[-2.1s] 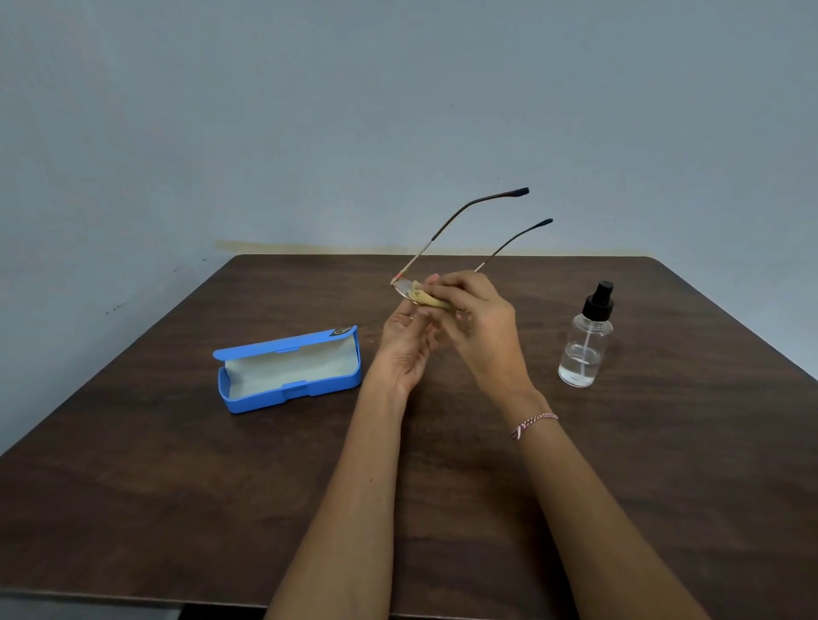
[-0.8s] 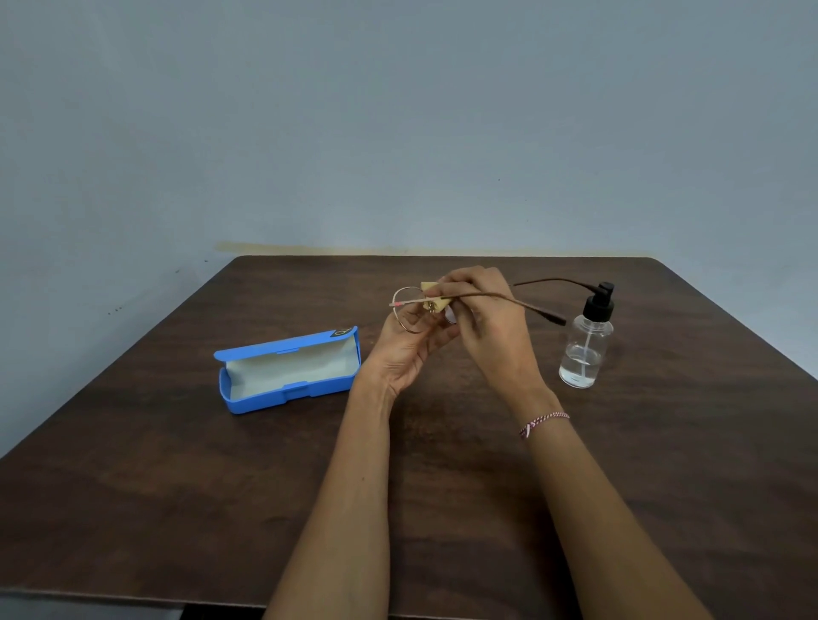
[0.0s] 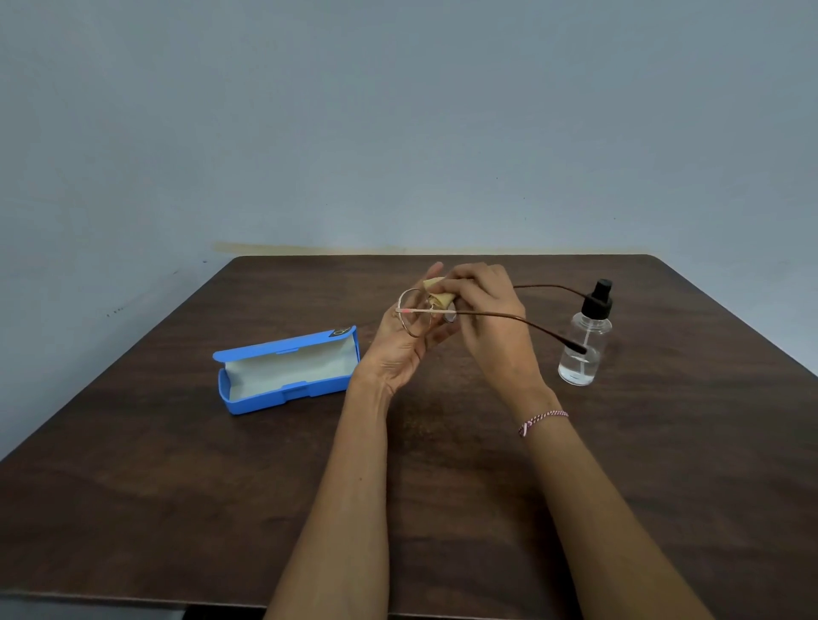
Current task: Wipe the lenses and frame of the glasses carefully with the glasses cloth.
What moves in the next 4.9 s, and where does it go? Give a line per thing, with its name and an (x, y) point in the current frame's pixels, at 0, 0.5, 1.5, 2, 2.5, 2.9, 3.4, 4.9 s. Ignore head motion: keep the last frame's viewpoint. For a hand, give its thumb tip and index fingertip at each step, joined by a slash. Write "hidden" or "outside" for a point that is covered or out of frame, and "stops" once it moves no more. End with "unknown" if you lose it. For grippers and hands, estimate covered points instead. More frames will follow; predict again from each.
thin-framed eyeglasses: (428, 306) (433, 308) (423, 297) (415, 294) (406, 290) (401, 288) (408, 289) (429, 308)
left hand: (447, 303)/(446, 267) (461, 313)/(448, 268) (440, 303)/(440, 272) (436, 299)/(439, 274) (430, 289)/(422, 272) (420, 291)/(418, 269) (430, 290)/(430, 270) (444, 307)/(444, 275)

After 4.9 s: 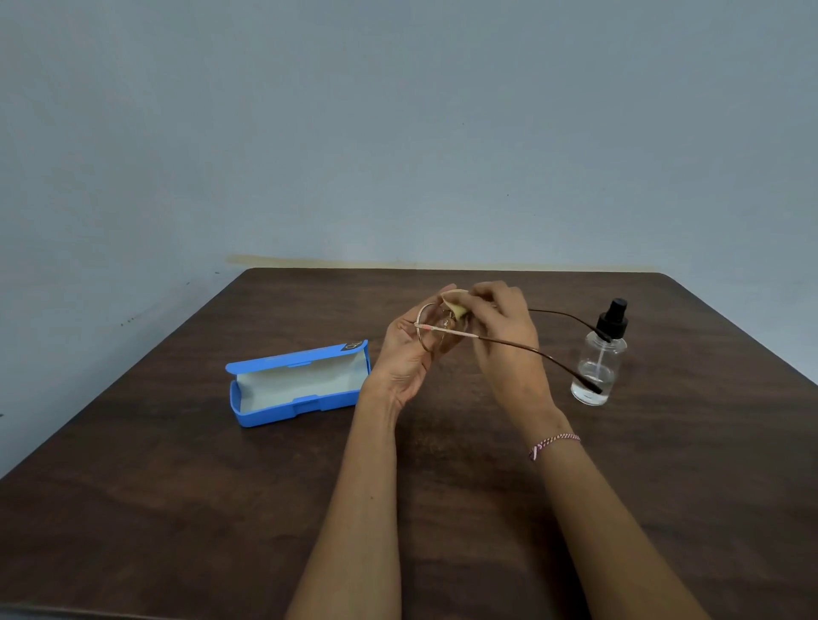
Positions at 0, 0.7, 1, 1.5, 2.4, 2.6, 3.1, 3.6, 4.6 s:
thin-framed eyeglasses: (441, 323) (426, 302) (426, 302) (425, 303) (435, 303) (433, 302) (467, 305) (474, 317) (480, 318)
yellow glasses cloth: (456, 308) (450, 315) (458, 314) (455, 308) (462, 312) (473, 312) (511, 294) (515, 298) (493, 279)
left hand: (456, 323)/(457, 291) (440, 309)/(441, 287) (443, 307)/(445, 290) (435, 304)/(444, 296) (448, 305)/(457, 304) (443, 303)/(458, 303) (426, 294)/(452, 285) (435, 297)/(452, 274) (454, 316)/(465, 284)
right hand: (473, 315)/(450, 295) (461, 324)/(447, 302) (463, 321)/(455, 297) (465, 314)/(458, 291) (470, 319)/(462, 303) (478, 318)/(471, 301) (513, 293)/(507, 300) (518, 293)/(510, 315) (495, 285)/(490, 263)

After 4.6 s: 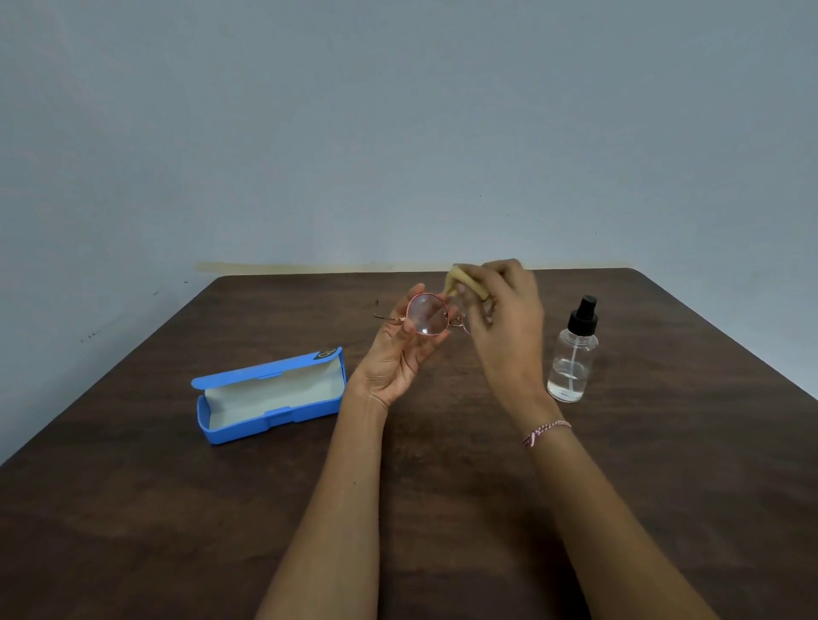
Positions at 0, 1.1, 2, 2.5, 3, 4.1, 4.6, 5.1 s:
thin-framed eyeglasses: (452, 321) (430, 317) (437, 325) (440, 325) (443, 325) (441, 317) (434, 307) (446, 314)
yellow glasses cloth: (464, 281) (419, 319) (430, 309) (434, 305) (438, 302) (431, 312) (417, 315) (433, 308)
left hand: (425, 321)/(437, 287) (413, 310)/(428, 289) (434, 316)/(443, 291) (433, 316)/(435, 283) (428, 316)/(434, 284) (427, 308)/(434, 286) (415, 302)/(421, 280) (432, 310)/(439, 288)
right hand: (467, 287)/(461, 266) (414, 332)/(411, 305) (446, 313)/(429, 298) (450, 312)/(433, 295) (449, 315)/(440, 290) (435, 322)/(425, 296) (429, 331)/(415, 307) (440, 316)/(434, 295)

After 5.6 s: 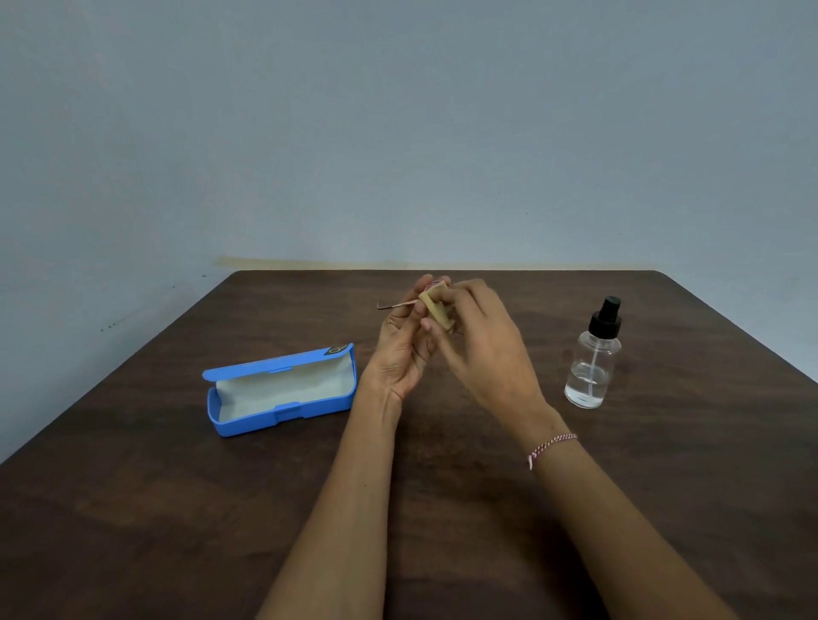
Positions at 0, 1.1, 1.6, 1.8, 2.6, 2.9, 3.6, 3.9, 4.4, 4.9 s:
thin-framed eyeglasses: (452, 312) (449, 308) (459, 313) (457, 311) (447, 306) (445, 303) (457, 313) (452, 305) (446, 306) (439, 302)
yellow glasses cloth: (436, 307) (439, 303) (457, 293) (442, 297) (449, 302) (421, 312) (442, 295) (451, 300) (460, 298) (440, 311)
left hand: (436, 305)/(444, 280) (421, 300)/(431, 278) (436, 304)/(450, 280) (436, 306)/(448, 283) (413, 286)/(424, 259) (416, 288)/(424, 261) (439, 306)/(451, 285) (423, 295)/(430, 270) (413, 293)/(420, 267) (407, 288)/(414, 269)
right hand: (428, 321)/(435, 298) (452, 315)/(443, 294) (472, 311)/(458, 280) (456, 317)/(442, 287) (464, 314)/(451, 292) (438, 327)/(421, 305) (458, 311)/(446, 285) (462, 312)/(454, 289) (474, 310)/(464, 290) (462, 318)/(445, 304)

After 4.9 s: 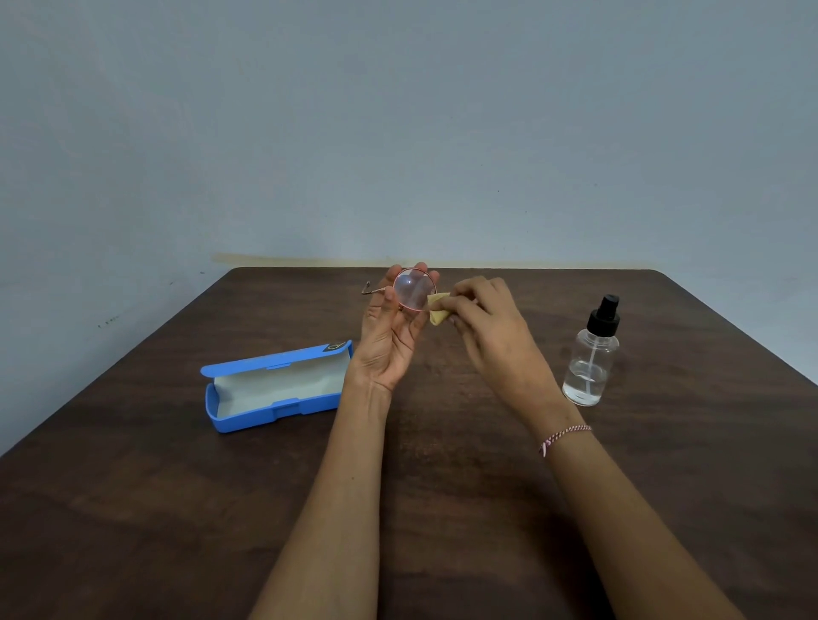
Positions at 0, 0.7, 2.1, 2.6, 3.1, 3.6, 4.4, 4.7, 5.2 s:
yellow glasses cloth: (438, 308) (485, 280) (488, 298) (485, 301) (464, 296) (457, 300) (449, 295) stops
left hand: (406, 286)/(413, 266) (399, 283)/(403, 260) (452, 300)/(463, 290) (456, 303)/(466, 291) (449, 308)/(455, 282) (453, 305)/(460, 282) (450, 321)/(462, 295) (447, 322)/(459, 294) (446, 319)/(454, 289)
right hand: (460, 315)/(444, 302) (498, 293)/(487, 273) (481, 299)/(479, 284) (481, 302)/(475, 278) (458, 304)/(464, 283) (454, 306)/(454, 283) (467, 305)/(448, 285) (471, 307)/(450, 289) (451, 311)/(444, 288)

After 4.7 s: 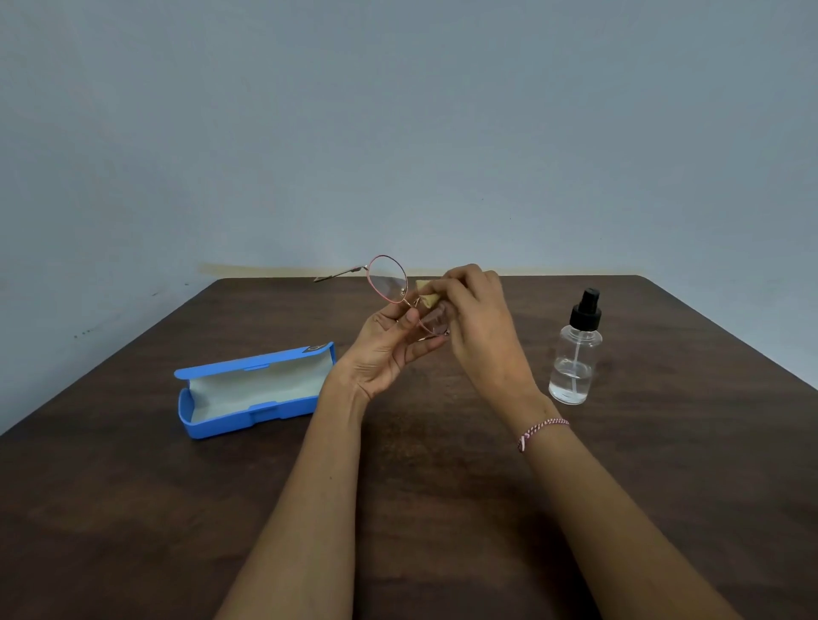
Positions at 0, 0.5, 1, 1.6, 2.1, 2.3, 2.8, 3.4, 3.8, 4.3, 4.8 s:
thin-framed eyeglasses: (408, 300) (405, 299) (392, 291) (391, 290) (391, 286) (406, 287) (411, 291) (392, 284) (389, 281) (389, 277) (387, 272)
yellow glasses cloth: (428, 294) (425, 295) (415, 298) (419, 312) (426, 313) (419, 295) (426, 295) (435, 305) (414, 313) (422, 324) (421, 312)
left hand: (426, 315)/(439, 290) (425, 312)/(435, 285) (415, 303)/(426, 278) (411, 301)/(426, 279) (411, 296)/(428, 279) (423, 301)/(440, 287) (428, 309)/(441, 280) (408, 293)/(422, 274) (404, 292)/(419, 275) (401, 287)/(409, 276) (398, 278)/(409, 266)
right hand: (452, 303)/(431, 285) (433, 308)/(425, 284) (419, 312)/(413, 287) (422, 320)/(414, 299) (427, 318)/(419, 299) (433, 309)/(419, 284) (445, 306)/(428, 284) (433, 311)/(433, 298) (429, 321)/(413, 303) (439, 331)/(420, 319) (438, 321)/(423, 308)

